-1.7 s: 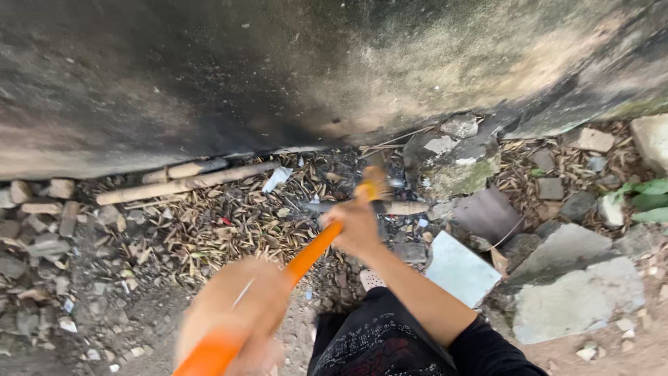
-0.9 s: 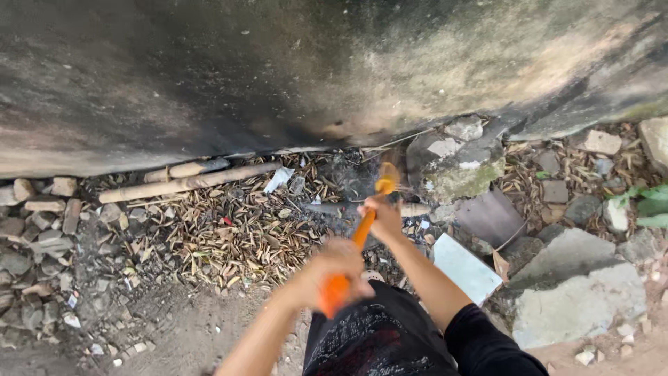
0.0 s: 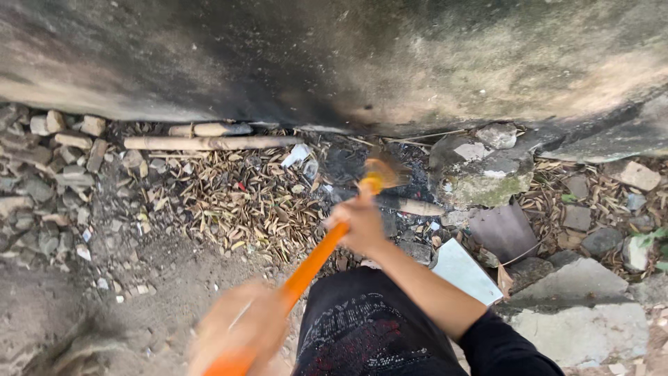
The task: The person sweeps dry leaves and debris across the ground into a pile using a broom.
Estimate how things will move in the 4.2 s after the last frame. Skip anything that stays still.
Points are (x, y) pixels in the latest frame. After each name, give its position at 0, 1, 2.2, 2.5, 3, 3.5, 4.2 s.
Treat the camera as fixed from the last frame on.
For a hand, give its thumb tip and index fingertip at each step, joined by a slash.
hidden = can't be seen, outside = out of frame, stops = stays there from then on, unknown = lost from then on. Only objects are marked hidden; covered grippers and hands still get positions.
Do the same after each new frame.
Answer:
orange-handled broom: (337, 233) (354, 237) (363, 250) (352, 246) (374, 225) (359, 252) (356, 248)
left hand: (286, 327)/(280, 321) (360, 340)/(333, 332) (324, 349)/(316, 344) outside/(327, 374) (392, 307)/(366, 295) outside (341, 335)/(319, 341)
right hand: (329, 230)/(336, 227) (347, 224)/(355, 222) (357, 242)/(359, 240) (336, 230)/(349, 230) (367, 208)/(376, 208) (349, 235)/(362, 236) (344, 237)/(355, 237)

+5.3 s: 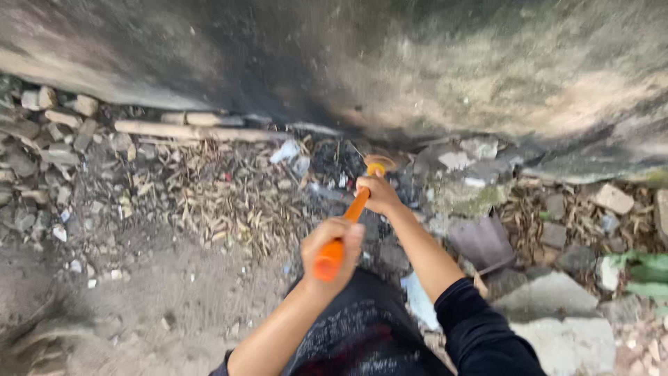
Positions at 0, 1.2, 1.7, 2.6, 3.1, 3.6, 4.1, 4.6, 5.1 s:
orange-handled broom: (359, 203) (310, 242) (337, 269) (339, 282) (348, 265) (245, 276) (267, 287) (191, 318) (236, 281)
left hand: (349, 222)/(345, 233) (305, 369)/(271, 360) (326, 374)/(308, 358) outside outside outside outside outside outside
right hand: (357, 194)/(362, 191) (296, 227)/(309, 225) (335, 243)/(342, 241) (334, 254)/(341, 254) (348, 238)/(354, 238) (251, 242)/(263, 238) (287, 249)/(294, 254) (203, 293)/(219, 285) (255, 251)/(262, 251)

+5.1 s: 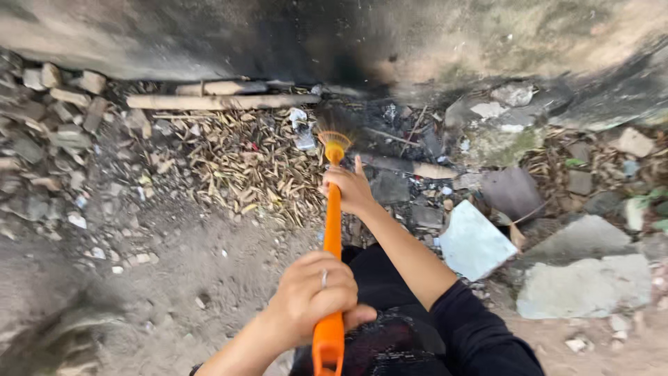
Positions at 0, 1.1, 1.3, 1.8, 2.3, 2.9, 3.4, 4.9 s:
orange-handled broom: (334, 201) (311, 153) (335, 148) (295, 17) (347, 95) outside outside outside
pile of dry leaves: (256, 162) (256, 162) (246, 147) (237, 147) (240, 130) (273, 134) (289, 145) (284, 154)
left hand: (372, 316)/(344, 305) (243, 57)/(207, 36) (351, 47)/(326, 49) outside outside outside outside outside
right hand: (324, 191)/(330, 192) (312, 197)/(324, 187) (323, 185)/(330, 180) (293, 121)/(276, 111) (328, 139)/(340, 134) (342, 116)/(329, 109) (335, 95)/(331, 91) (361, 146)/(345, 132)

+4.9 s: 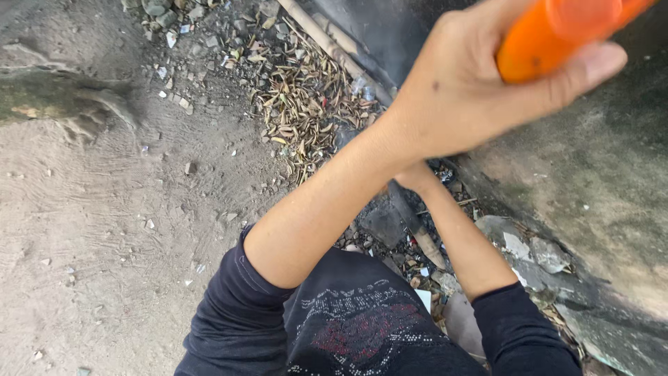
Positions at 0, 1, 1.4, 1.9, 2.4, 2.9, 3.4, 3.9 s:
orange-handled broom: (543, 42) (465, 159) (450, 162) (319, 219) (341, 265) (383, 252) (407, 264) (401, 238)
left hand: (579, 80)/(573, 23) (511, 162)/(478, 157) (467, 218)/(428, 178) (275, 276)/(263, 261) (273, 332)/(265, 310) (357, 336)/(346, 318) (331, 374)/(328, 364) (381, 346)/(371, 314)
right hand: (379, 168)/(379, 147) (404, 170)/(409, 157) (407, 160)/(413, 152) (337, 195)/(346, 199) (367, 239)/(373, 247) (381, 232)/(387, 232) (387, 243)/(397, 242) (389, 213)/(395, 217)

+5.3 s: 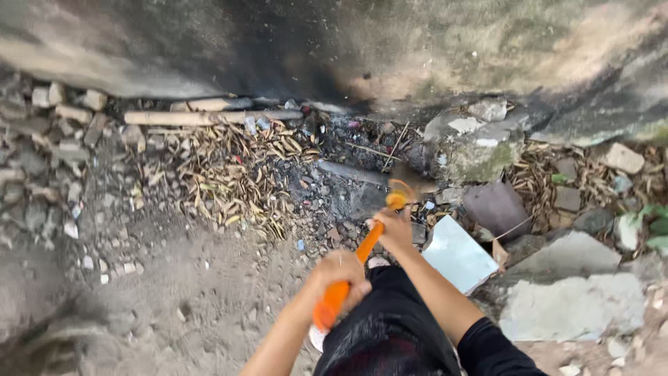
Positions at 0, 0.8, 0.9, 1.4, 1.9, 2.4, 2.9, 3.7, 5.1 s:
orange-handled broom: (373, 236) (350, 305) (335, 301) (365, 292) (254, 330) (170, 334) (146, 286) (117, 48) (207, 14)
pile of dry leaves: (238, 172) (238, 172) (238, 172) (238, 172) (213, 246) (159, 259) (139, 235) (36, 110) (108, 86)
left hand: (368, 284)/(353, 291) outside outside outside outside outside (78, 258)/(55, 247) outside outside
right hand: (369, 221)/(376, 223) (352, 277)/(354, 275) (326, 269)/(337, 275) (350, 261)/(362, 255) (257, 299)/(267, 292) (188, 287)/(203, 285) (171, 313)/(187, 307) (179, 119)/(160, 108) (243, 115)/(231, 105)

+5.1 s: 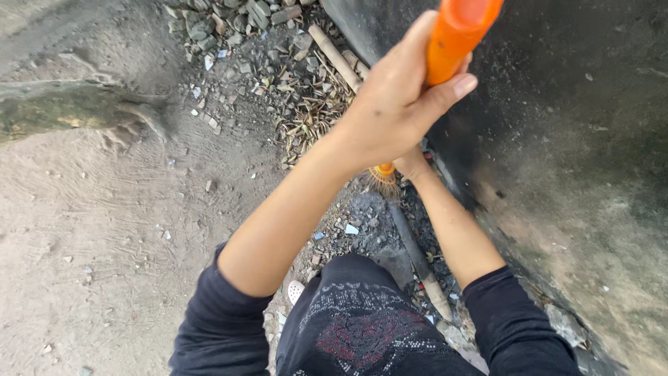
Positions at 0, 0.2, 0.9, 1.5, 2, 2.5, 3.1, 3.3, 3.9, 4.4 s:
orange-handled broom: (433, 89) (448, 73) (314, 210) (294, 250) (255, 256) (298, 231) (294, 244) (252, 274) (220, 328) (215, 359)
pile of dry leaves: (313, 117) (308, 107) (302, 120) (313, 131) (300, 124) (297, 126) (296, 137) (285, 147) (251, 213) (205, 275)
left hand: (473, 85)/(463, 33) (455, 108)/(448, 45) (349, 234)/(331, 209) (296, 334)/(263, 331) (276, 356)/(260, 347) (288, 351)/(267, 337) (274, 373)/(251, 362) outside outside outside
right hand: (380, 143)/(381, 127) (354, 149)/(349, 137) (339, 173)/(338, 156) (291, 243)/(299, 240) (253, 260)/(262, 246) (296, 223)/(306, 218) (295, 235)/(303, 233) (260, 257)/(271, 257) (232, 305)/(239, 304) (241, 310)/(247, 313)

